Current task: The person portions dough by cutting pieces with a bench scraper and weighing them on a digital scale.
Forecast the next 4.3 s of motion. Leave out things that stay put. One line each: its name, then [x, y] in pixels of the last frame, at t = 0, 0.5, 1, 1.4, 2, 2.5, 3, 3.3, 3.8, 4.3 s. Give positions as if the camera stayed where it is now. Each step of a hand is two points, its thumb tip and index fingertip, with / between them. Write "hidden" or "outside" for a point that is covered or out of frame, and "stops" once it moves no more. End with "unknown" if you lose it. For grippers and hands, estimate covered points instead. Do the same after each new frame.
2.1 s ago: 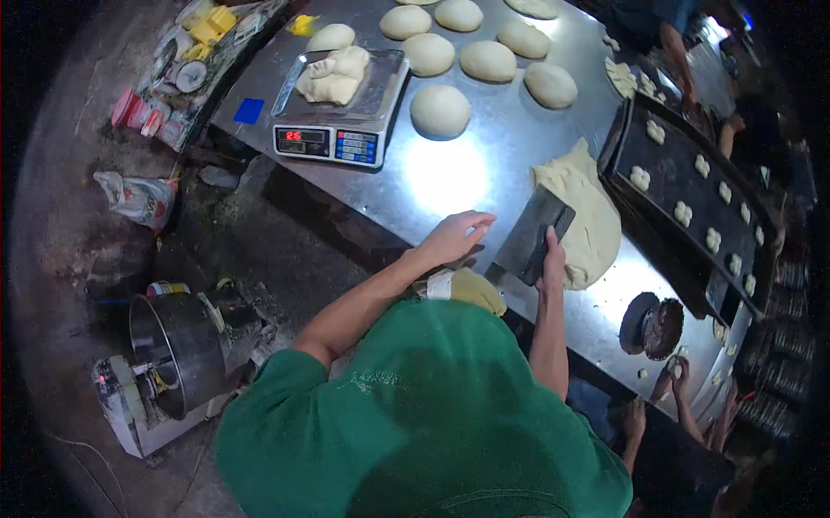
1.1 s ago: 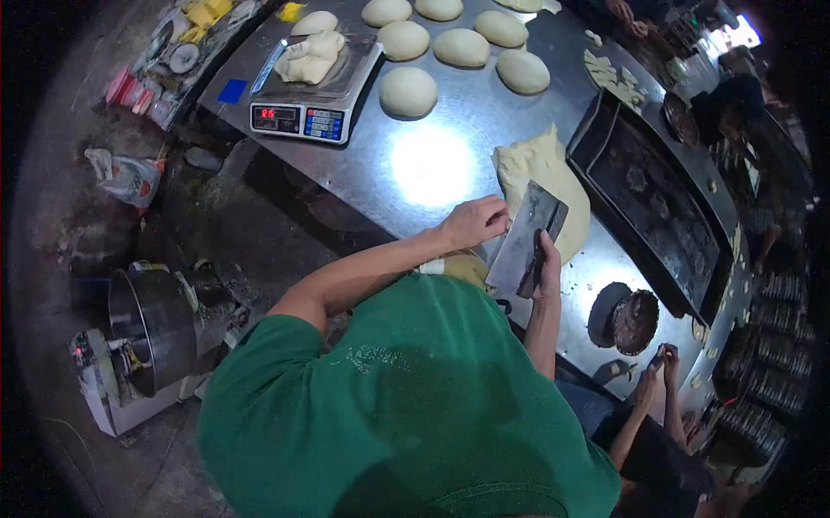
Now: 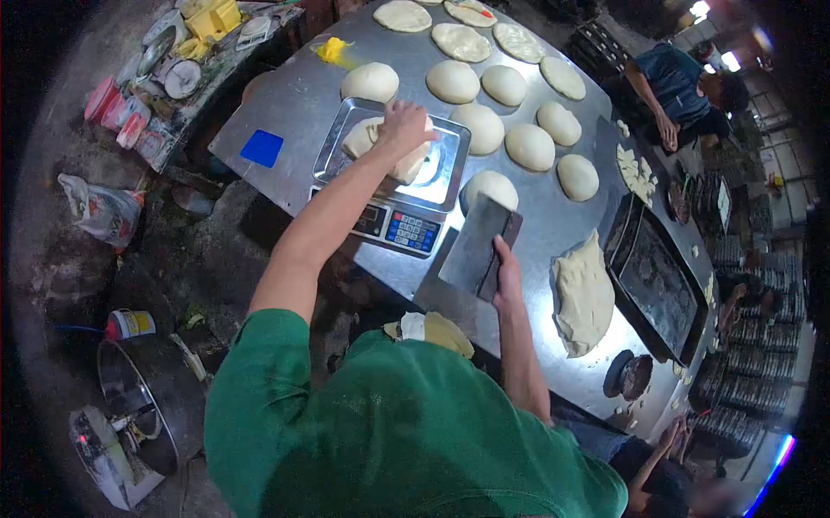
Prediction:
metal bench scraper: [480, 247] [437, 145] [535, 308] [576, 379] [588, 305] stops
portion of dough: [386, 149] [370, 139] [392, 141] [392, 141] [392, 141] [392, 141] [388, 138] [392, 133] [433, 158] [497, 313]
left hand: [426, 125]/[425, 116] [434, 118]/[432, 113] [586, 204]/[575, 153] [620, 324]/[643, 304] [457, 310]/[456, 298] [391, 220]/[393, 212] [377, 190]/[370, 195] [389, 191]/[385, 185] [395, 180]/[396, 169] [503, 294]/[527, 295]
right hand: [498, 237]/[483, 235] [443, 136]/[445, 136] [541, 306]/[536, 303] [584, 379]/[581, 374] [593, 309]/[598, 304] [522, 263]/[523, 256] [374, 170]/[373, 154] [373, 146]/[379, 138] [521, 143]/[480, 130] [563, 309]/[537, 299]

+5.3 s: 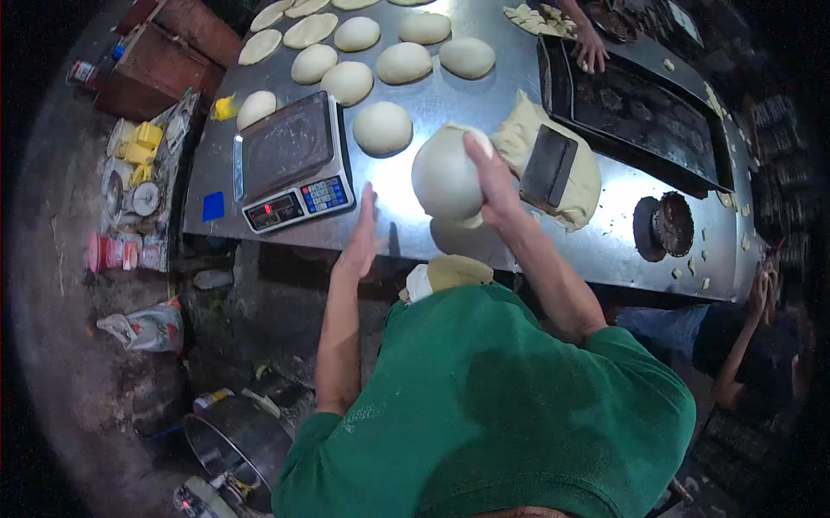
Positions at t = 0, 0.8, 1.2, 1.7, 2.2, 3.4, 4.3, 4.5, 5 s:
metal bench scraper: [549, 167] [549, 167] [549, 167] [549, 167] [549, 167] [549, 167] [550, 160] [531, 165] [591, 266]
portion of dough: [451, 175] [461, 191] [488, 194] [475, 214] [472, 218] [447, 114] stops
left hand: [356, 193]/[373, 181] [409, 136]/[479, 154] [464, 179]/[480, 173] [489, 259]/[483, 215] [413, 186]/[458, 114] [322, 197]/[333, 198] [455, 236]/[457, 231] [465, 238]/[466, 232] [488, 194]/[489, 173]
right hand: [468, 137]/[456, 143] [521, 165]/[482, 161] [547, 175]/[535, 174] [518, 165]/[479, 143] [444, 233]/[440, 192] [427, 242]/[427, 238] [547, 166]/[563, 160] [538, 178]/[545, 164] [598, 262]/[600, 261]

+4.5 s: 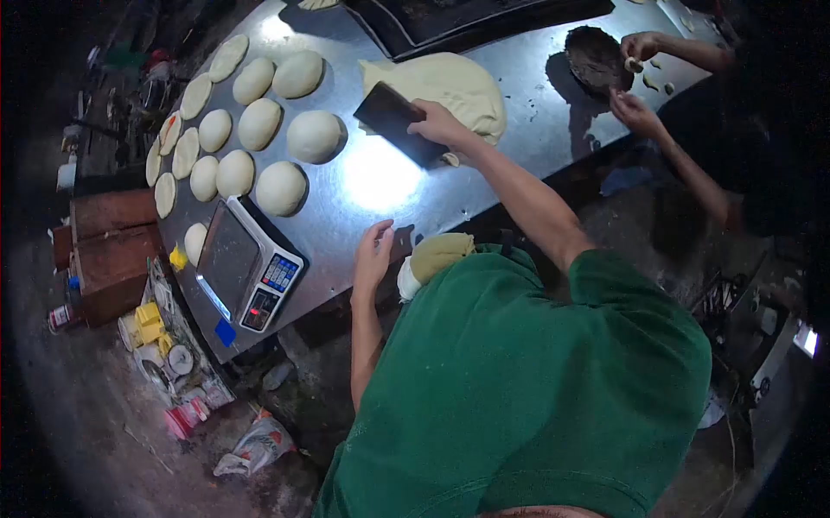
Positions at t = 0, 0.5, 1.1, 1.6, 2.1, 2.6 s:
metal bench scraper: [398, 123] [536, 164] [496, 90] [373, 156] [510, 141] [431, 115]
large slab of dough: [444, 96] [444, 96] [434, 100] [388, 105] [393, 115] [384, 112]
left hand: [388, 233]/[390, 225] [392, 174]/[379, 156] [379, 160]/[364, 142] [382, 163]/[358, 145] stops
right hand: [411, 130]/[411, 111] [538, 153]/[542, 150] [475, 70]/[483, 69] [395, 154]/[381, 146] [497, 138]/[509, 130] [414, 118]/[423, 107]

